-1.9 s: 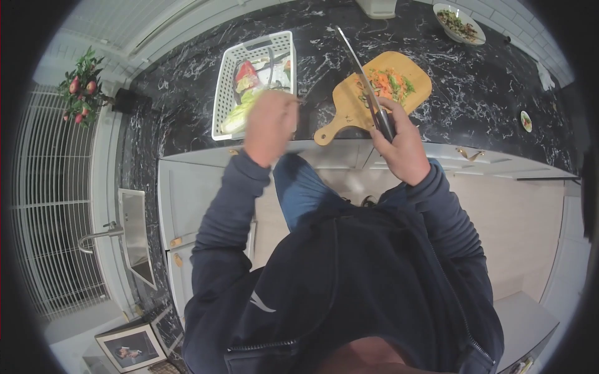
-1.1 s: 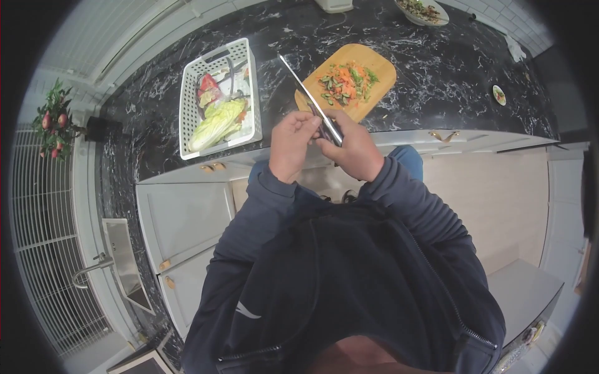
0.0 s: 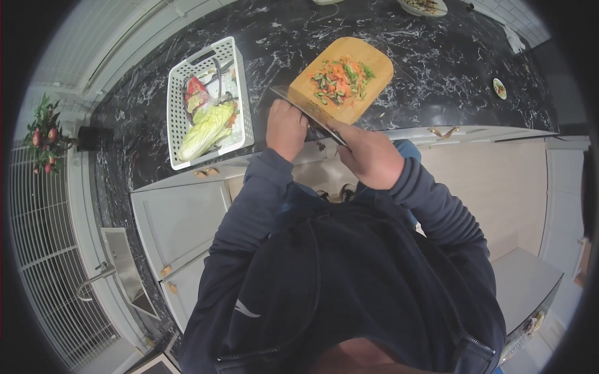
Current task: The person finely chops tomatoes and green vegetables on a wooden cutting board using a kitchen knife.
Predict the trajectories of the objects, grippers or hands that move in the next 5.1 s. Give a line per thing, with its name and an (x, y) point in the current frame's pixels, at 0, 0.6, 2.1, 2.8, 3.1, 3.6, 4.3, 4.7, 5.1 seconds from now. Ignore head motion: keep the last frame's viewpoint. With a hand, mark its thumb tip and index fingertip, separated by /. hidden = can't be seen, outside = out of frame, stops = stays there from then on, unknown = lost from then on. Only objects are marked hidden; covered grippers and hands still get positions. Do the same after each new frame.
kitchen knife with black handle: (310, 114) (311, 98) (305, 108) (307, 98) (310, 96) (303, 102) (305, 107) (306, 100) (308, 102)
right hand: (348, 149)/(328, 122) (341, 129)/(333, 111) (337, 137)/(327, 118) (335, 127)/(326, 110) (336, 121)/(329, 112) (332, 128)/(326, 112) (338, 141)/(325, 115) (336, 130)/(330, 116) (337, 128)/(331, 117)

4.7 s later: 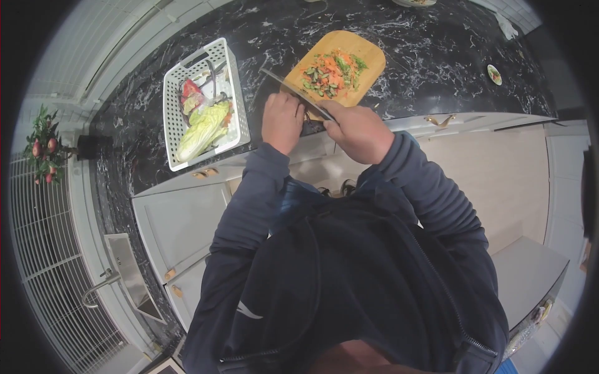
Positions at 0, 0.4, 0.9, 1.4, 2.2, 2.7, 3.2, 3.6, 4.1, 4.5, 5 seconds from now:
left hand: (300, 103)/(298, 110) (301, 102)/(300, 108) (298, 105)/(297, 110) (300, 103)/(297, 113) (302, 103)/(301, 105) (299, 104)/(295, 113) (301, 110)/(298, 115) (303, 109)/(300, 114) (301, 109)/(302, 112) (308, 115)/(307, 115) (303, 107)/(303, 111)

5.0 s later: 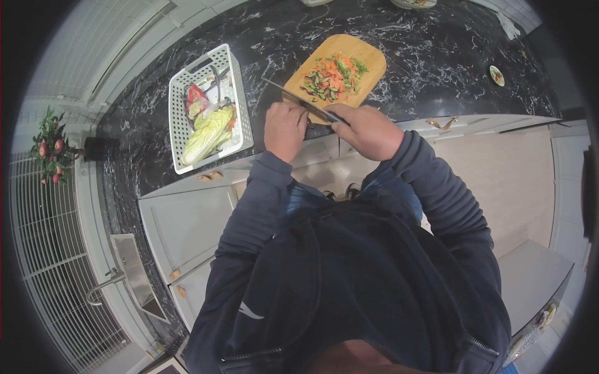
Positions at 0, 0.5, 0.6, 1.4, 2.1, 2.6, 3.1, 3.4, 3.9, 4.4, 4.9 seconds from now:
kitchen knife with black handle: (303, 102) (300, 99) (300, 108) (310, 102) (320, 105) (305, 96) (299, 100) (308, 82) (302, 90) (309, 90) (303, 94)
left hand: (304, 112)/(305, 115) (305, 112)/(304, 111) (303, 114)/(298, 119) (306, 120)/(305, 118) (304, 121)/(306, 118) (308, 120)/(309, 124) (310, 121)/(309, 125) (304, 121)/(306, 122) (204, 126)/(207, 125) (210, 129)/(213, 125) (183, 149)/(188, 146)
right hand: (335, 126)/(328, 113) (330, 121)/(323, 109) (333, 130)/(327, 117) (342, 122)/(331, 108) (354, 127)/(341, 116) (335, 121)/(325, 110) (329, 125)/(322, 109) (332, 111)/(323, 99) (334, 119)/(321, 102) (336, 117)/(327, 101) (330, 118)/(323, 104)

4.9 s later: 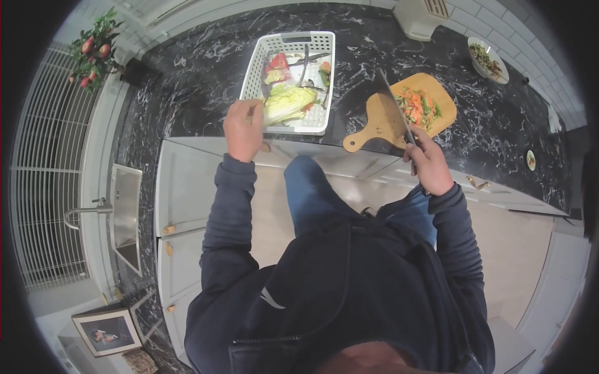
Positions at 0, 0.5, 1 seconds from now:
left hand: (258, 107)/(263, 106) (366, 118)/(357, 129) (379, 129)/(379, 128)

